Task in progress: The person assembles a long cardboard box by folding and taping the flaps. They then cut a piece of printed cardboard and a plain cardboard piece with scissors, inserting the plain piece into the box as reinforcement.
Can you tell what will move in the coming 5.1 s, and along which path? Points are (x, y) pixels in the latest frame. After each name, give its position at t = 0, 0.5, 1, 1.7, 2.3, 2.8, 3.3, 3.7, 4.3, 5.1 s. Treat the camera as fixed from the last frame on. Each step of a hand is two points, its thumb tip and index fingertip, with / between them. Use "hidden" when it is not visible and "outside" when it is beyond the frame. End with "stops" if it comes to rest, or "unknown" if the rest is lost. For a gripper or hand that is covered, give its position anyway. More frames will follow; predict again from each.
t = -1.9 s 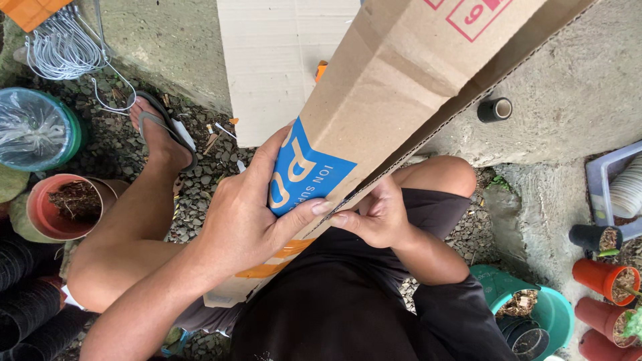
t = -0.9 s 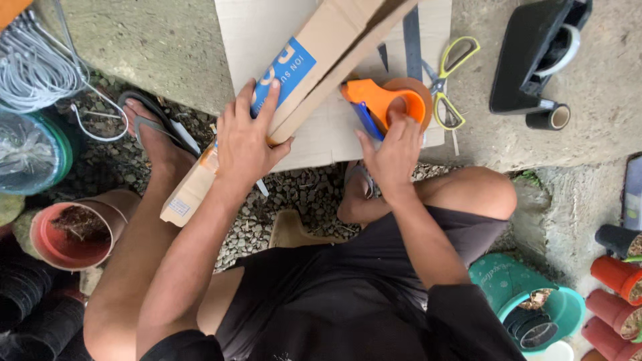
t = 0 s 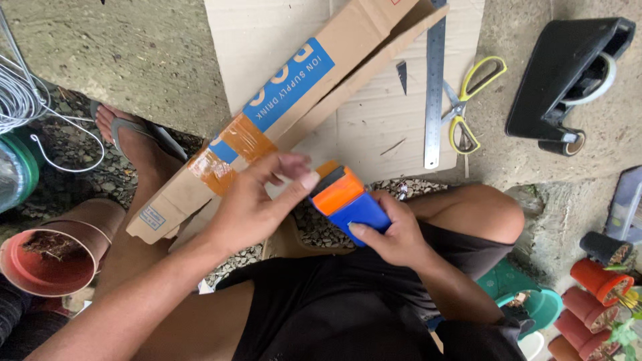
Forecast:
long folded cardboard box with blue label: (289, 105) (289, 105) (289, 105) (289, 105) (307, 91) (313, 98) (321, 109) (323, 109) (325, 115) (325, 126)
orange and blue packing tape dispenser: (351, 206) (351, 187) (336, 135) (339, 135) (352, 129) (369, 138) (389, 170) (387, 168) (387, 173) (397, 216)
left hand: (305, 183)/(302, 166) (287, 123)/(280, 122) (272, 65)/(265, 68) (274, 74)/(260, 25) (305, 152)/(287, 93) (302, 141)/(294, 94) (303, 138)/(295, 96) (303, 138)/(294, 95) (309, 143)/(323, 99) (316, 159)/(321, 107)
right hand: (355, 227)/(361, 206) (350, 212)/(364, 195) (338, 160)/(356, 162) (338, 156)/(356, 159) (329, 176)/(354, 103) (338, 177)/(354, 113) (350, 200)/(364, 144) (353, 199)/(365, 144) (348, 191)/(359, 138) (346, 202)/(367, 142)

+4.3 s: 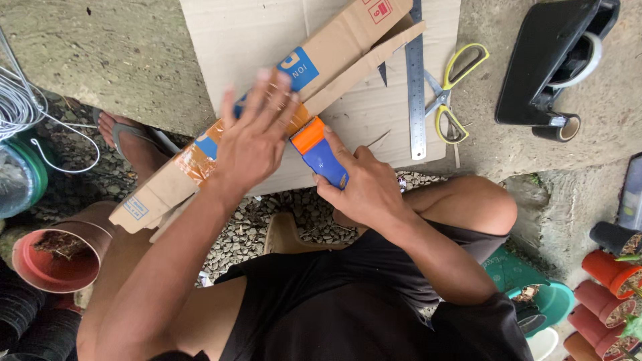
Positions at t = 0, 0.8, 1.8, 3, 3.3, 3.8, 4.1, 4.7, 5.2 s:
long folded cardboard box with blue label: (284, 105) (284, 111) (290, 119) (266, 104) (267, 104) (255, 107) (264, 109) (266, 103) (247, 85)
orange and blue packing tape dispenser: (323, 155) (325, 157) (331, 178) (315, 161) (309, 152) (305, 124) (314, 150) (319, 145) (293, 92)
left hand: (283, 135)/(293, 92) (290, 151)/(289, 99) (282, 140)/(276, 95) (274, 133)/(237, 59) (275, 137)/(237, 57) (265, 121)/(256, 64) (267, 121)/(263, 69) (276, 116)/(257, 54) (266, 121)/(239, 48)
right hand: (320, 181)/(328, 128) (316, 191)/(333, 131) (323, 209)/(342, 155) (306, 191)/(324, 136) (301, 179)/(318, 125) (290, 155)/(311, 87) (306, 188)/(328, 127) (306, 182)/(324, 111) (288, 125)/(300, 56)

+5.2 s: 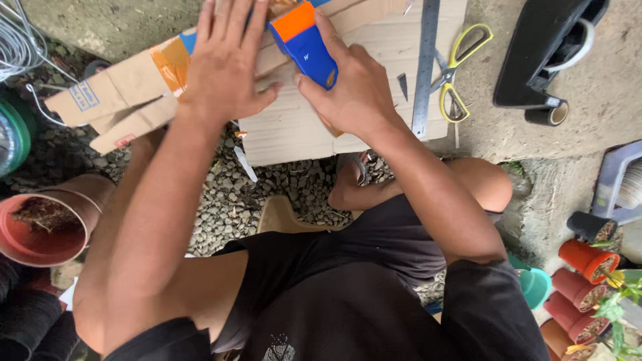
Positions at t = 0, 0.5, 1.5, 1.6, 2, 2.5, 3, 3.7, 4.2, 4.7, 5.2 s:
long folded cardboard box with blue label: (266, 35) (282, 40) (275, 30) (276, 29) (279, 49) (348, 158) (308, 252) (303, 237) (302, 198) (283, 195) (299, 200)
orange and blue packing tape dispenser: (307, 52) (325, 108) (340, 153) (348, 145) (389, 95) (390, 108) stops
left hand: (277, 80)/outside (284, 72)/(266, 4) (314, 48)/outside (314, 50)/outside (333, 65)/outside (349, 215)/(300, 157) (334, 281)/(298, 251) (341, 280)/(314, 262) (335, 272)/(322, 252) (321, 288)/(303, 256) (324, 276)/(304, 244)
right hand: (303, 80)/(321, 8) (319, 135)/(339, 75) (335, 184)/(344, 130) (339, 178)/(359, 126) (374, 131)/(360, 99) (345, 243)/(360, 186) (356, 292)/(355, 261) (348, 302)/(360, 262) (348, 288)/(358, 248) (345, 277)/(348, 242) (350, 284)/(349, 239)

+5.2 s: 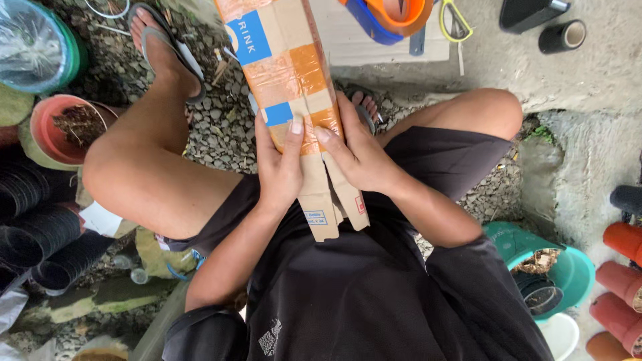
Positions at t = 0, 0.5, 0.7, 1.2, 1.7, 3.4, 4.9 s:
long folded cardboard box with blue label: (269, 10) (270, 7) (272, 13) outside outside outside outside
red and white printed cardboard piece: hidden hidden hidden hidden hidden outside (465, 79)
left hand: (296, 122)/(281, 97) (302, 128)/(279, 97) (306, 128)/(279, 99) (308, 130)/(277, 101) (311, 102)/(294, 62) unknown
right hand: (323, 133)/(327, 93) (323, 138)/(337, 91) (326, 137)/(339, 93) (323, 138)/(332, 98) (333, 103)/(335, 69) outside (520, 113)/(512, 90)

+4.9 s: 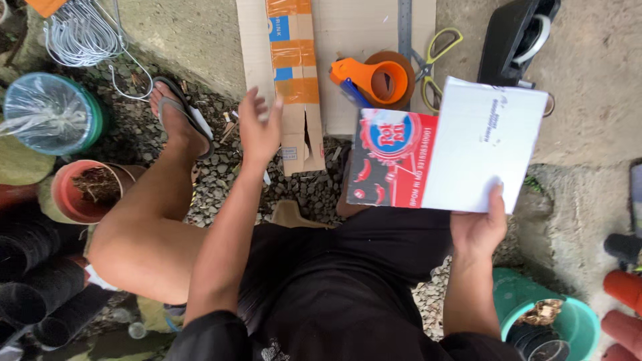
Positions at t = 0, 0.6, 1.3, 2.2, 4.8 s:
red and white printed cardboard piece: (448, 152) (294, 137) (238, 61) (243, 64) (239, 78)
left hand: (282, 91)/(256, 75) (238, 159)/(230, 144) (250, 69)/(246, 67) (256, 90)/(253, 88) (273, 96)/(264, 92)
right hand: (499, 187)/(491, 163) (362, 152)/(359, 144) (324, 104)/(328, 92) (300, 102)/(303, 73) (284, 65)/(287, 50)

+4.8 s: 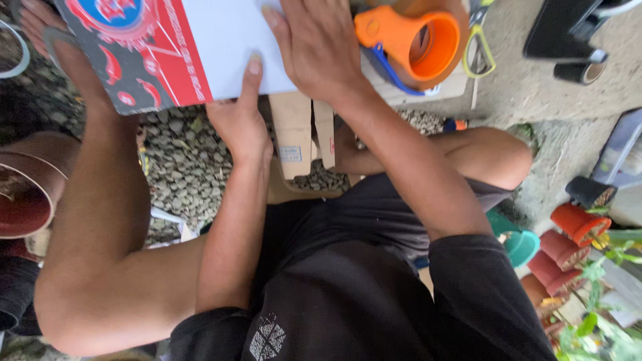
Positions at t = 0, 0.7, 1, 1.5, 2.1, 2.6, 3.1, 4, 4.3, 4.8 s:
long folded cardboard box with blue label: (299, 115) (299, 115) (299, 115) outside outside outside (302, 97) (296, 145) (225, 200) (84, 360)
red and white printed cardboard piece: (196, 35) (191, 9) (192, 10) (199, 4) (197, 17) (188, 122) (239, 194) (249, 234) (230, 274) (218, 247)
left hand: (256, 63)/(236, 48) (255, 57)/(234, 41) (256, 55)/(234, 40) (281, 63)/(239, 46) (284, 60)/(237, 39) (276, 168)/(240, 137) (285, 220)/(286, 186) (298, 246)/(281, 196) (291, 276)/(284, 198) (269, 264)/(296, 216)
right hand: (272, 14)/outside (264, 9)/outside (268, 7)/outside outside outside (273, 136)/(303, 51) (317, 241)/(362, 182) (328, 271)/(367, 219) (309, 307)/(359, 259) outside

